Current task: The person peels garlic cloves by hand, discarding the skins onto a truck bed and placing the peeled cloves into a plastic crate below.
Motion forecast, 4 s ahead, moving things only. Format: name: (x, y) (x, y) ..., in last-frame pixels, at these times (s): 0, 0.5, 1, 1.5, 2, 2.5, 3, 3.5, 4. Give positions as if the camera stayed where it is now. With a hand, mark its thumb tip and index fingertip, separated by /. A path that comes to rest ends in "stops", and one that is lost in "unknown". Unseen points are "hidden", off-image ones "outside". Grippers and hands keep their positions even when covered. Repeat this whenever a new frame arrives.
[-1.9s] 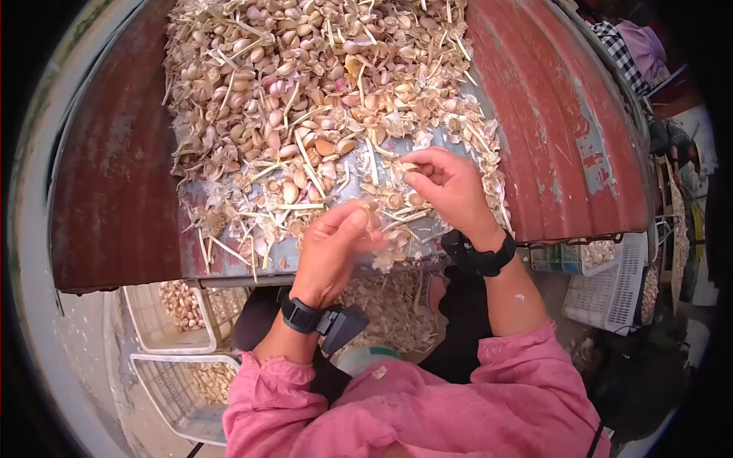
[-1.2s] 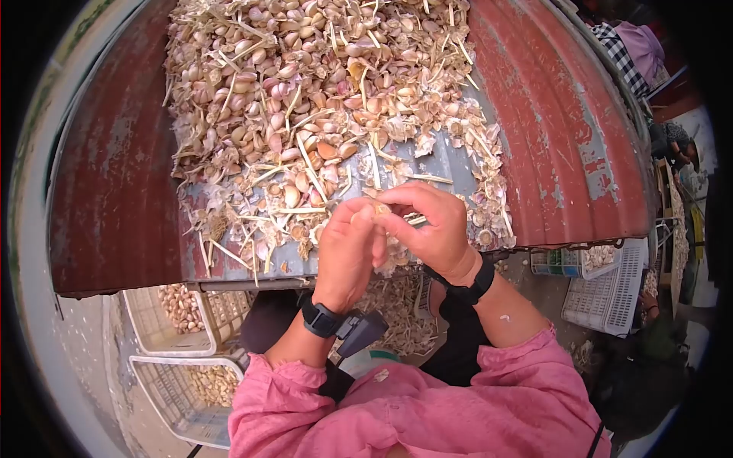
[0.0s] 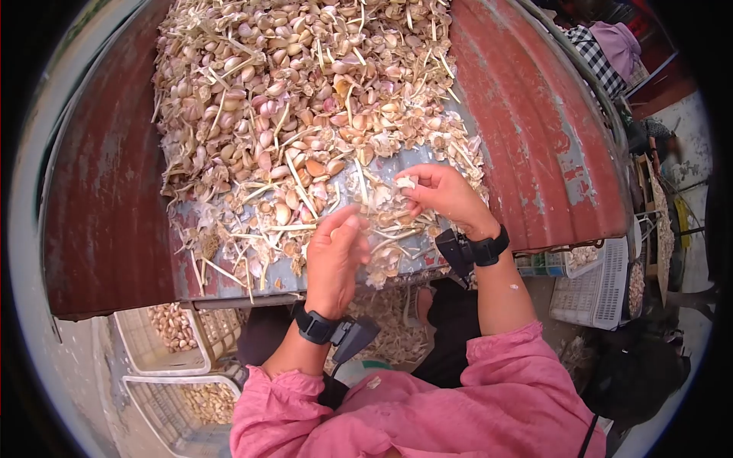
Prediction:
first handful of garlic cloves: hidden (354, 239) (363, 248) (335, 244) (335, 234) (351, 244) (366, 254) (364, 246) (355, 235)
white-skinned garlic clove: (405, 183) (390, 219) hidden hidden hidden hidden hidden hidden hidden
left hand: (347, 219)/(352, 209) (381, 223)/(378, 222) (354, 212)/(365, 222) (318, 206)/(329, 214) (358, 217)/(356, 212) (385, 233)/(391, 231) (366, 219)/(380, 216) (359, 224)/(369, 212) (354, 211)/(359, 201)
right hand: (407, 190)/(400, 184) (395, 229)/(390, 226) (431, 191)/(424, 199) (385, 179)/(381, 175) (374, 214)/(371, 199) (418, 226)/(404, 212) (391, 227)/(385, 217) (403, 238)/(394, 242) (431, 172)/(428, 153)

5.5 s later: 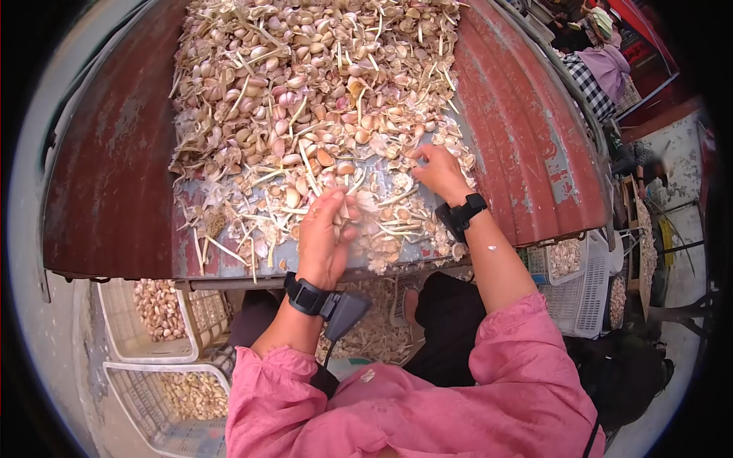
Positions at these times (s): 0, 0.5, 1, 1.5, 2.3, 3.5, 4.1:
first handful of garlic cloves: (340, 220) (351, 219) (351, 217) (352, 216) (359, 218) (351, 214) (348, 213)
right hand: (420, 156)/(423, 148) (422, 162)/(420, 161) (412, 174)/(410, 173) (396, 180)/(399, 177) (411, 171)/(414, 161) (412, 201)/(416, 176) (438, 171)/(444, 151)

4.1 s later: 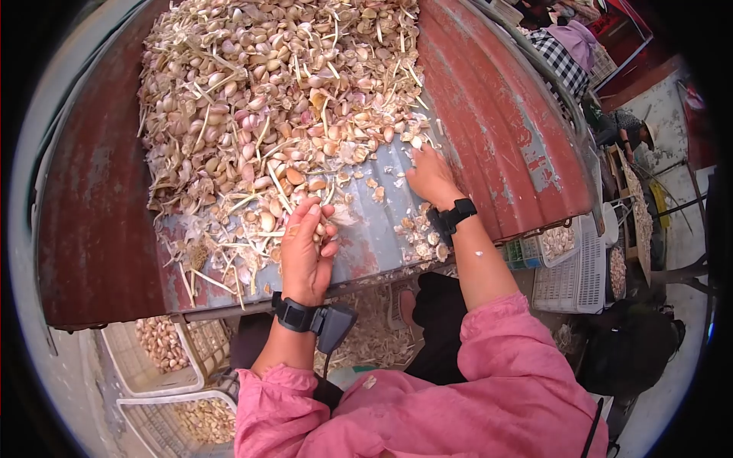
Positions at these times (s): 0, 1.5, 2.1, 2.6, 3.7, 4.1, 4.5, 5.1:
first handful of garlic cloves: (321, 231) (348, 247) (312, 236) (340, 239) (348, 243) (331, 235) (345, 241) (365, 244)
large pale garlic clove: hidden hidden (410, 134) (384, 194) (431, 326) hidden hidden hidden
cream garlic clove: hidden hidden hidden hidden hidden hidden (350, 208) (378, 214)
left hand: (312, 208)/(315, 198) (336, 221)/(352, 228) (296, 207)/(312, 213) (330, 217)/(341, 218) (334, 219)/(354, 221) (317, 216)/(330, 215) (335, 217)/(343, 214) (362, 224)/(363, 222)
right hand: (412, 172)/(416, 151) (424, 181)/(426, 167) (407, 139)/(410, 132) (391, 197)/(380, 182) (443, 321)/(442, 317) (364, 155)/(364, 147) (358, 210)/(350, 195) (370, 205)/(365, 213)

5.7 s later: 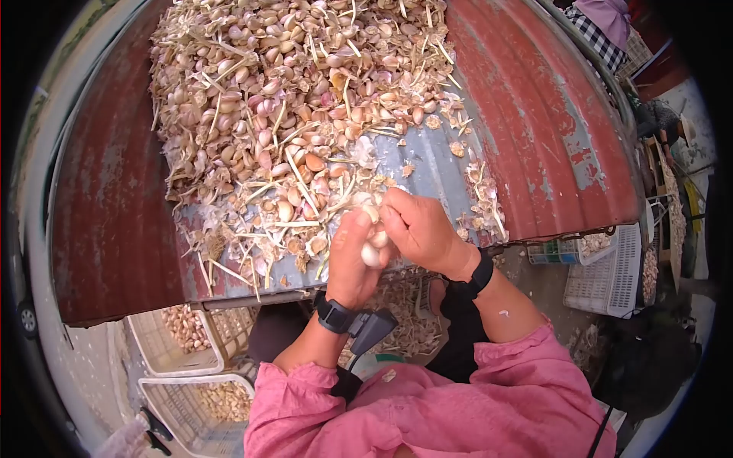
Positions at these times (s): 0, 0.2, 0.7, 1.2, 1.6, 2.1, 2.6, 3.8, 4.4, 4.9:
first handful of garlic cloves: (374, 243) (368, 240) (226, 390) (235, 424) hidden hidden hidden hidden hidden hidden
left hand: (361, 212)/(375, 211) (351, 210)/(374, 208) (207, 382)/(208, 368) (225, 424)/(230, 422) (149, 395)/(169, 375) (176, 319)/(184, 302) (318, 215)/(329, 207) (263, 235)/(281, 229) (334, 243)/(341, 243) (259, 239)/(266, 239)
right hand: (377, 215)/(387, 206) (433, 155)/(423, 160) (375, 215)/(369, 228) (249, 344)/(243, 370) (172, 349)/(185, 339) (371, 181)/(365, 177) (374, 185)/(370, 177) (306, 221)/(304, 215) (333, 236)/(352, 236) (332, 213)/(330, 198)

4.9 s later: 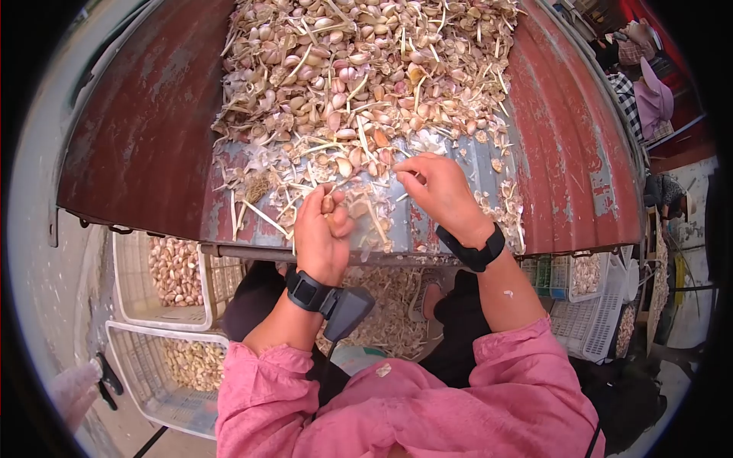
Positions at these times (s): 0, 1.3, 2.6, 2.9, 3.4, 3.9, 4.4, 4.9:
second handful of garlic cloves: (330, 207) (368, 226) hidden hidden (386, 250) (343, 232) (370, 223) (381, 344)
slender garlic clove: hidden hidden (396, 175) (404, 200) (403, 202) hidden hidden hidden
brownish garlic clove: hidden hidden hidden hidden hidden (369, 167) (395, 201) (447, 345)
left hand: (320, 188)/(327, 190) (356, 197)/(374, 199) outside outside (368, 218)/(393, 220) (322, 202)/(336, 205) (390, 206)/(396, 196) (434, 353)/(465, 315)
right hand: (404, 181)/(403, 169) (386, 158)/(390, 145) (402, 176)/(399, 168) (406, 205)/(408, 196) (408, 211)/(404, 192) (370, 173)/(363, 162) (399, 210)/(393, 187) (406, 153)/(401, 146)

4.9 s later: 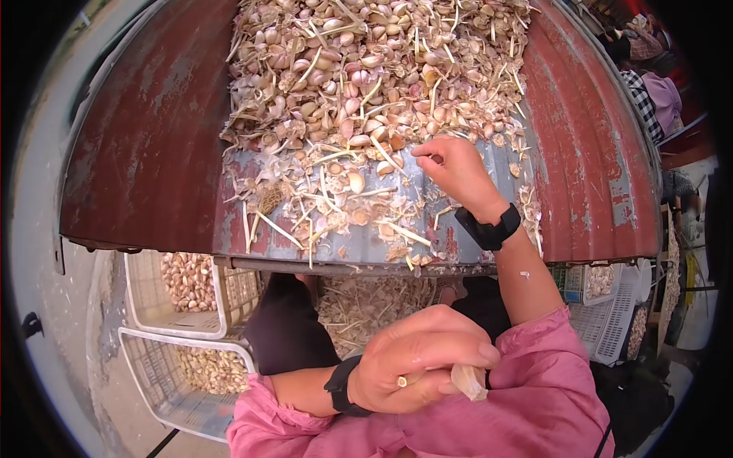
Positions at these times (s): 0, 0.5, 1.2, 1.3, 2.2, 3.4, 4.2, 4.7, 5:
second handful of garlic cloves: (404, 380) (406, 353) (408, 317) (408, 312) (349, 247) (343, 244) hidden hidden hidden
brownish garlic clove: (470, 380) (457, 346) (439, 300) (436, 295) hidden hidden hidden hidden hidden
slender garlic clove: hidden (428, 184) (442, 180) (449, 183) hidden hidden hidden hidden hidden
garlic clove with loose skin: hidden hidden hidden hidden hidden hidden (375, 254) (396, 231) (294, 222)
left hand: (457, 388)/(489, 350) outside outside/(493, 453) (420, 306)/(449, 282) (326, 224)/(342, 214) (322, 222)/(336, 211) (285, 254)/(321, 249) (381, 219)/(398, 219) (279, 209)/(293, 213)
right hand: (425, 162)/(418, 154) (439, 182)/(425, 177) (449, 179)/(440, 173) (453, 182)/(443, 173) (391, 220)/(390, 211) (348, 223)/(345, 215) (385, 251)/(362, 244) (394, 232)/(412, 227) (407, 223)/(407, 231)

